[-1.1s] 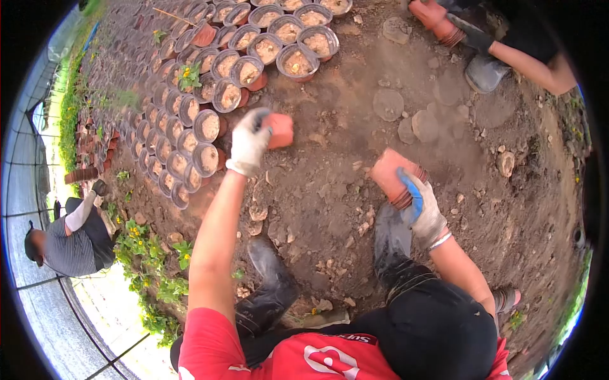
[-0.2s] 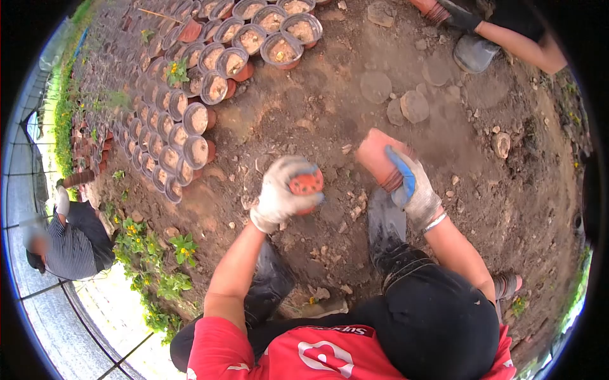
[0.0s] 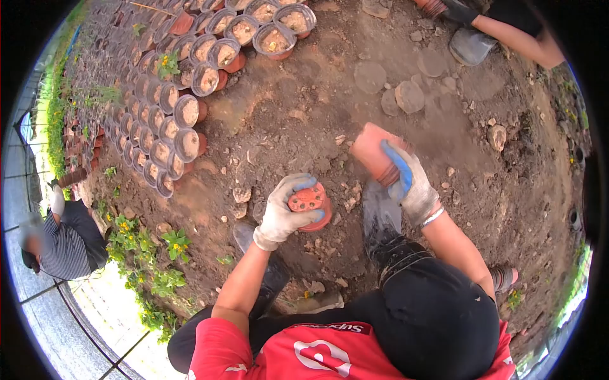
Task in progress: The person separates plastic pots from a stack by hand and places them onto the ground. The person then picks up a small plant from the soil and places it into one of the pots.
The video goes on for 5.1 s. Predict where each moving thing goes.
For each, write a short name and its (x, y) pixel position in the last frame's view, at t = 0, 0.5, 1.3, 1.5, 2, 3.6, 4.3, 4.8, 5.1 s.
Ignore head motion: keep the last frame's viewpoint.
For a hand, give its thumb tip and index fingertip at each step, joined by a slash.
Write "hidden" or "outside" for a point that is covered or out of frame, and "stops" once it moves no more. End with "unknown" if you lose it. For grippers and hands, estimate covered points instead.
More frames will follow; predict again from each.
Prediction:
stack of terracotta-colored plastic pots: (379, 154) (375, 151) (347, 165) (354, 154) (357, 162) (355, 172) (362, 167) (356, 167) (361, 170)
terracotta-colored plastic pot: (310, 206) (305, 199) (324, 156) hidden hidden hidden hidden hidden hidden
terracotta-colored plastic pot: (190, 144) (190, 144) (190, 144) (190, 144) (221, 158) (317, 151) hidden hidden hidden
terracotta-colored plastic pot: (178, 163) (178, 163) (178, 163) (178, 163) (178, 163) (178, 163) (174, 163) (220, 180) (223, 174)
left hand: (321, 216)/(316, 187) (306, 205)/(296, 168) (321, 179)/(311, 155) (232, 160)/(210, 141) (212, 163)/(215, 147) (333, 170)/(313, 142) (190, 170)/(182, 157) (221, 192)/(210, 162) (236, 184)/(220, 156)
right hand: (393, 172)/(383, 145) (387, 167)/(378, 142) (347, 175)/(340, 156) (364, 172)/(356, 146) (367, 176)/(361, 154) (355, 169)/(345, 151) (371, 177)/(364, 160) (367, 177)/(360, 153) (375, 185)/(365, 163)

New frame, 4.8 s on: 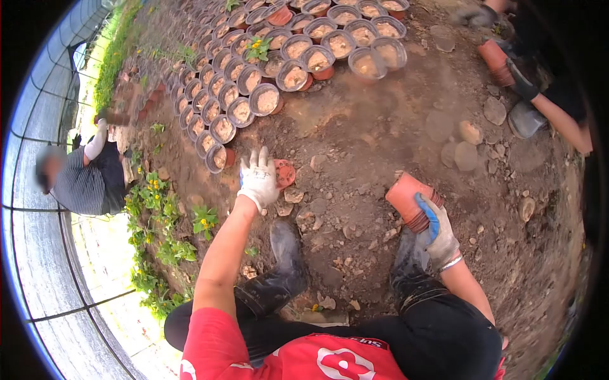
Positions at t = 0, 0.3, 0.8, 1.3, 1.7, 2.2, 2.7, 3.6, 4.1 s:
stack of terracotta-colored plastic pots: (412, 201) (415, 205) (412, 205) (417, 205) (418, 203) (417, 202) (421, 197) (431, 192) (437, 199)
terracotta-colored plastic pot: (281, 174) (285, 169) (324, 204) (341, 212) (344, 195) (395, 173) (409, 182) hidden hidden
terracotta-colored plastic pot: (367, 65) (367, 65) (367, 65) (367, 65) (367, 65) (367, 65) (367, 65) (344, 129) (346, 128)
left hand: (277, 186)/(276, 154) (292, 183)/(286, 152) (328, 205)/(315, 183) (342, 209)/(332, 183) (333, 196)/(330, 171) (380, 177)/(360, 146) (417, 207)/(409, 181) (338, 128)/(349, 112) (348, 138)/(351, 119)
right hand: (419, 213)/(418, 191) (423, 221)/(421, 200) (416, 219)/(416, 201) (421, 219)/(421, 199) (426, 220)/(423, 199) (418, 216)/(423, 190) (423, 199)/(419, 184) (439, 199)/(439, 185) (449, 201)/(443, 191)

